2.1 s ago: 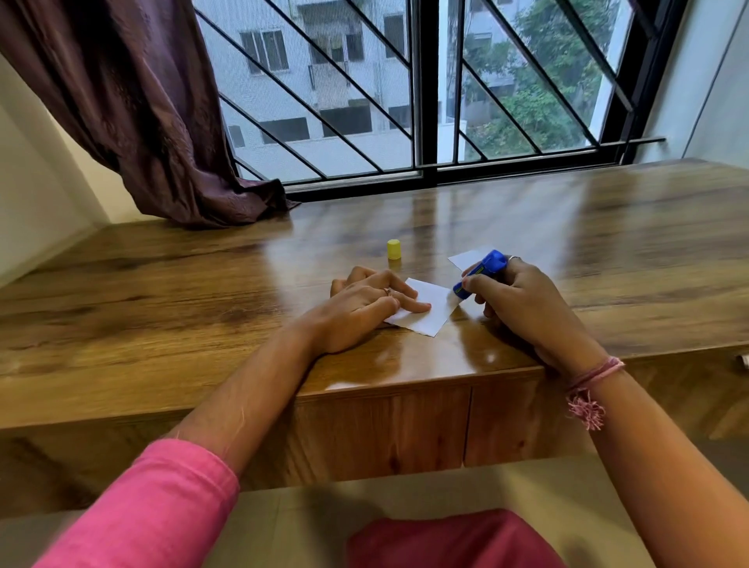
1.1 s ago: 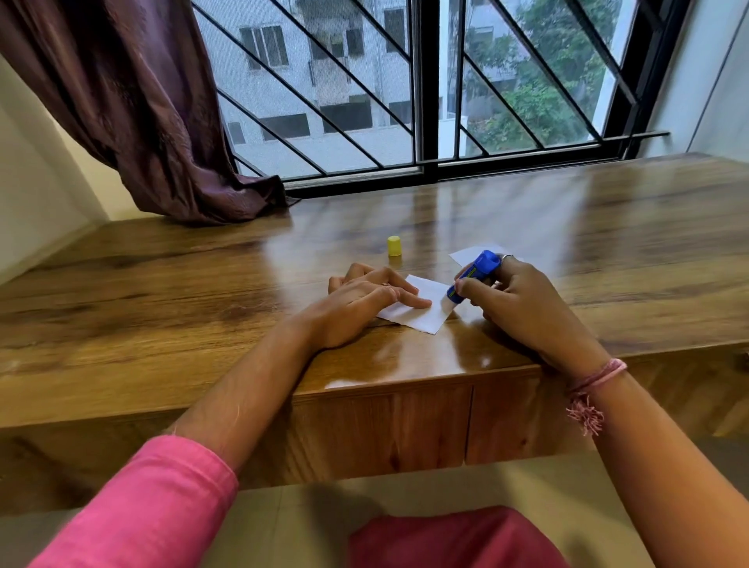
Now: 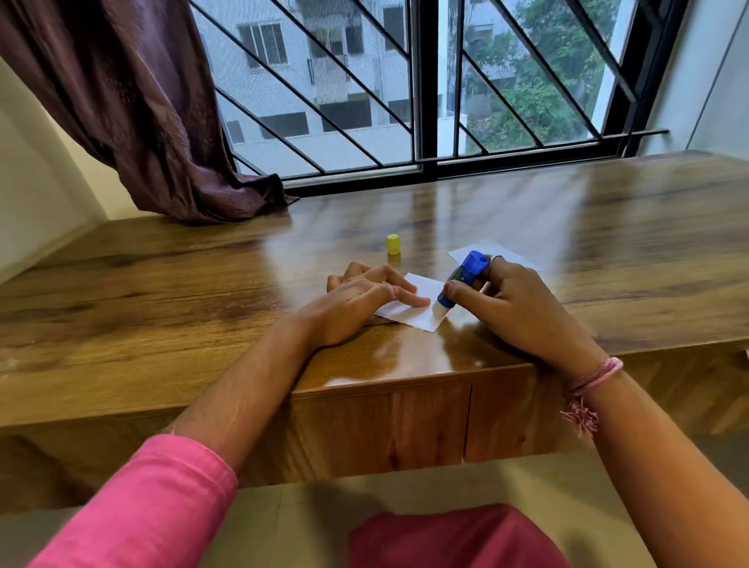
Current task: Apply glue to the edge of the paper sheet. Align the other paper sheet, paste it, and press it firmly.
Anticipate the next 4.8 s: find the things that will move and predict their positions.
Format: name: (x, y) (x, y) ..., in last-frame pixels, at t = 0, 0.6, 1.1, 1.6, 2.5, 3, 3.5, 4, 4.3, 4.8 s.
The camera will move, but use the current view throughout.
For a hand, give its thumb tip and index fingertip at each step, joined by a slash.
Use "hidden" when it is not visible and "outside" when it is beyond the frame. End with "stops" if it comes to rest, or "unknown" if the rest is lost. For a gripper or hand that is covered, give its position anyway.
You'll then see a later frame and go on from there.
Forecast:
blue glue stick: (461, 281) (455, 286) (453, 288) (460, 282) (497, 252) (479, 258) (440, 214) (380, 223) (376, 235) (376, 234)
left hand: (395, 282)/(431, 303) (394, 283)/(431, 303) (395, 284)/(431, 304) (392, 282)/(431, 301) (391, 282)/(431, 302) (386, 288)/(428, 296) (340, 257)/(351, 250) (335, 258)/(347, 254) (341, 262)/(354, 260) (343, 261)/(355, 262)
right hand: (446, 284)/(456, 294) (441, 289)/(451, 299) (439, 290)/(448, 298) (446, 286)/(451, 290) (483, 247)/(480, 257) (477, 257)/(482, 253) (434, 221)/(432, 217) (376, 236)/(384, 221) (374, 245)/(379, 228) (378, 242)/(383, 218)

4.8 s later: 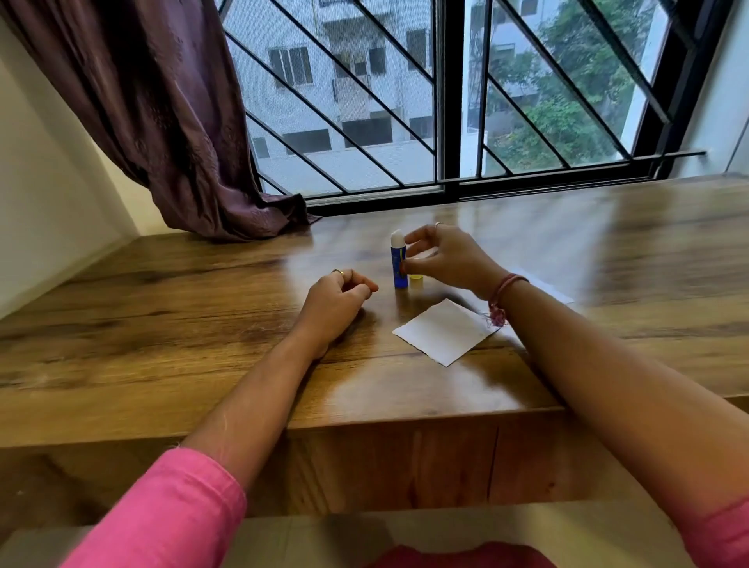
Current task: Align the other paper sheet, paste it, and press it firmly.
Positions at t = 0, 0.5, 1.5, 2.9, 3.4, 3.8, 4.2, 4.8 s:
white paper square: (446, 331) (446, 331) (459, 335) (474, 357) stops
white paper square with torn edge: (532, 288) (532, 288) (536, 289) (520, 272) (479, 313) (470, 313) (469, 315) (469, 322)
left hand: (364, 286)/(377, 287) (389, 302)/(411, 301) (427, 341)/(456, 333) (408, 314)/(414, 312) (411, 319)/(420, 313) stops
right hand: (400, 267)/(406, 243) (513, 264)/(533, 252) (508, 294)/(533, 269) (517, 271)/(508, 267) (472, 302)/(466, 299) (464, 300)/(457, 294) (464, 300)/(457, 297) (462, 305)/(455, 300)

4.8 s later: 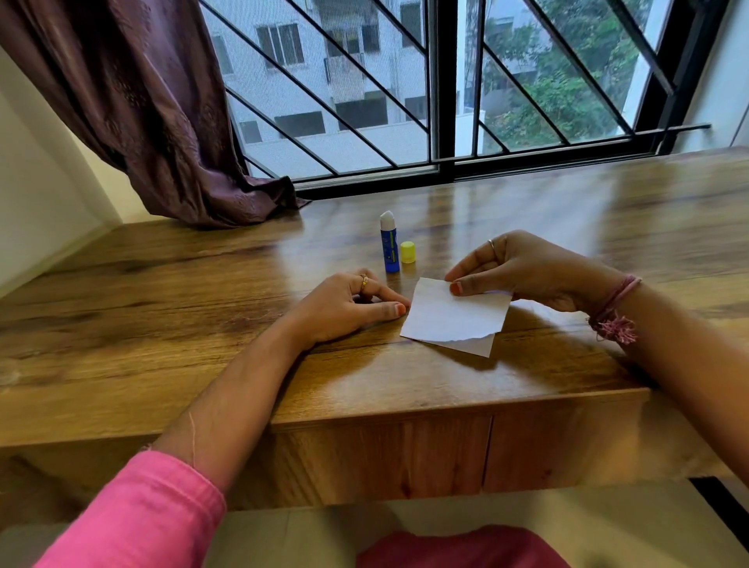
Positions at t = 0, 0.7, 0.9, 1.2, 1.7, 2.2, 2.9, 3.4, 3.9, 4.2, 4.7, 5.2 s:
left hand: (404, 307)/(412, 302) (405, 311)/(412, 302) (404, 312)/(411, 303) (406, 313)/(412, 303) (410, 318)/(413, 307) stops
right hand: (456, 290)/(448, 285) (454, 290)/(446, 284) (455, 291)/(447, 284) (455, 292)/(447, 285) (454, 292)/(447, 286) (452, 290)/(445, 285) (461, 294)/(447, 277) (464, 291)/(448, 269) (468, 264)/(459, 263) (467, 283)/(465, 277) (464, 296)/(462, 288) (469, 304)/(462, 293)

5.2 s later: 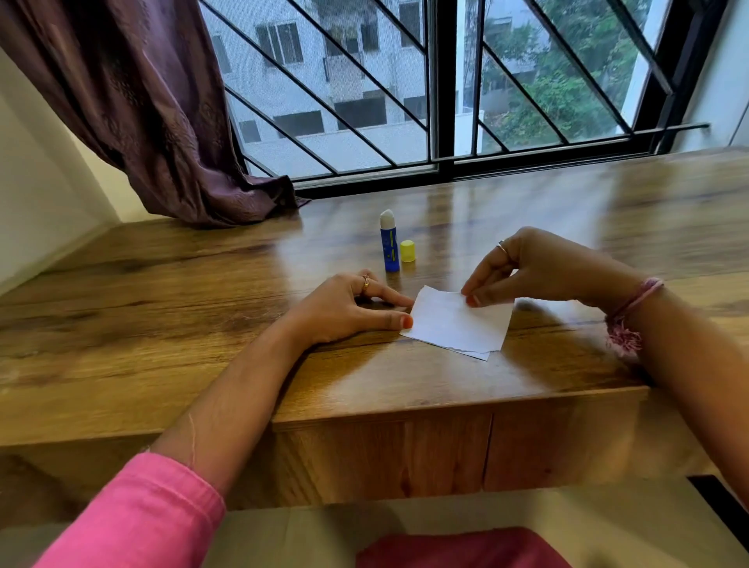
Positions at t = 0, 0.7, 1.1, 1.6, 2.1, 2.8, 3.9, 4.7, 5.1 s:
white paper square with torn edge: (459, 320) (459, 320) (459, 318) (456, 322) (456, 322) (448, 311) stops
left hand: (411, 320)/(417, 302) (410, 320)/(416, 304) (408, 321)/(413, 304) (410, 319)/(416, 293) (411, 322)/(399, 298) (408, 315)/(417, 299) (407, 312)/(415, 288) (406, 313)/(415, 289) (403, 306)/(415, 288)
right hand: (469, 302)/(462, 292) (476, 312)/(462, 294) (474, 317)/(459, 292) (457, 277)/(445, 269) (442, 304)/(408, 304) (458, 269)/(443, 254) (454, 305)/(438, 280) (510, 277)/(491, 268) (485, 297)/(447, 307)

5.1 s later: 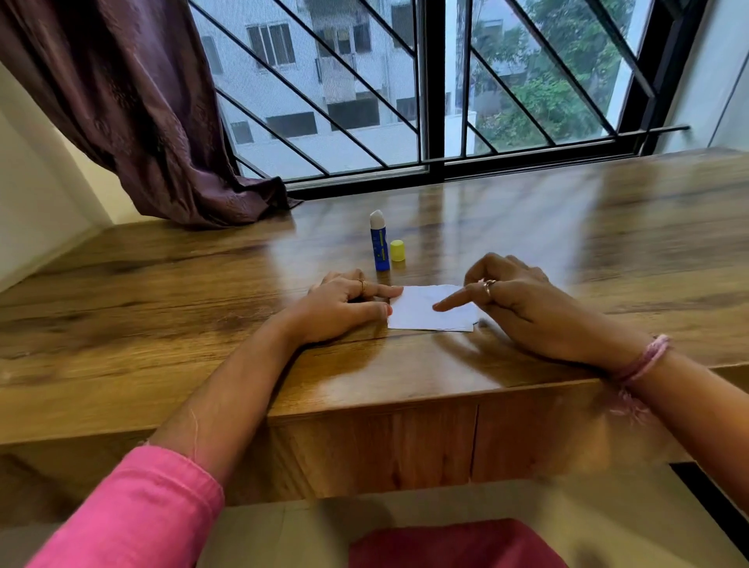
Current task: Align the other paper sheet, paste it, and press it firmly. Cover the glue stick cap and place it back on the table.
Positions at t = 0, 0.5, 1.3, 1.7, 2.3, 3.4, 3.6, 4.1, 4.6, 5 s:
white paper square: (447, 327) (447, 327) (427, 311) (429, 312) (430, 313) (427, 309) (431, 297) (481, 266) stops
white paper square with torn edge: (433, 307) (433, 307) (427, 308) (429, 308) (430, 309) (428, 306) (433, 294) (487, 260) (497, 244) (497, 244)
left hand: (392, 303)/(404, 286) (398, 307)/(404, 287) (382, 293)/(406, 283) (422, 323)/(439, 310) (424, 335)/(445, 321) (408, 329)/(438, 318) (383, 286)/(405, 277) (358, 281)/(355, 272) (385, 275)/(366, 256) (393, 266)/(370, 241)
right hand: (471, 294)/(434, 304) (476, 305)/(420, 318) (499, 306)/(457, 316) (477, 319)/(449, 318) (476, 293)/(445, 301) (463, 319)/(432, 304) (477, 304)/(446, 295) (505, 273)/(486, 266) (526, 272)/(504, 243) (471, 267)/(471, 242)

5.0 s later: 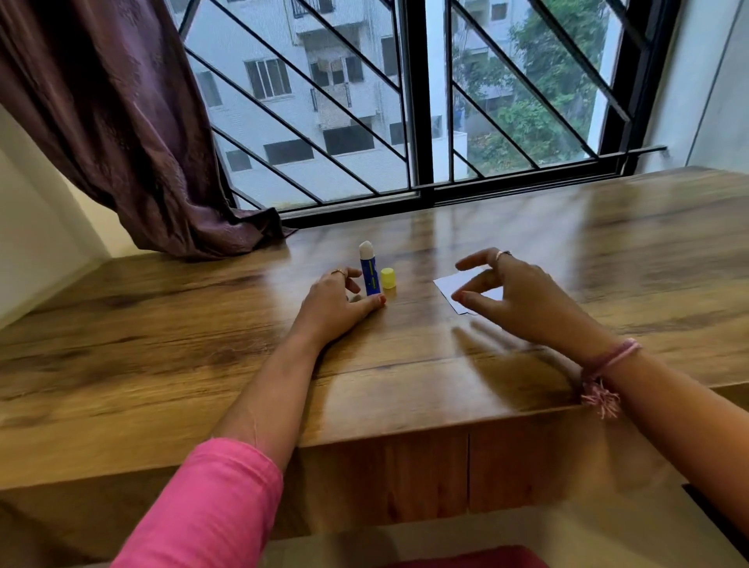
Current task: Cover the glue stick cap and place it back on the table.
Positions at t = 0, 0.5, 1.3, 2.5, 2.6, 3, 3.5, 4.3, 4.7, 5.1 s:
blue glue stick: (370, 272) (369, 271) (367, 258) (380, 261) (376, 256) (382, 263) (382, 265) stops
left hand: (383, 294)/(361, 270) (377, 277)/(362, 258) (377, 263)/(367, 259) (377, 262)/(389, 248) (372, 259)/(385, 245) (379, 263)/(390, 250) stops
right hand: (457, 295)/(457, 271) (409, 261)/(405, 252) (394, 282)/(392, 267) (370, 298)/(380, 300) (377, 292)/(375, 298) (368, 302)/(389, 293) (370, 304)/(393, 299) (377, 305)/(380, 300) (370, 307)/(393, 300) (371, 307)/(392, 305)

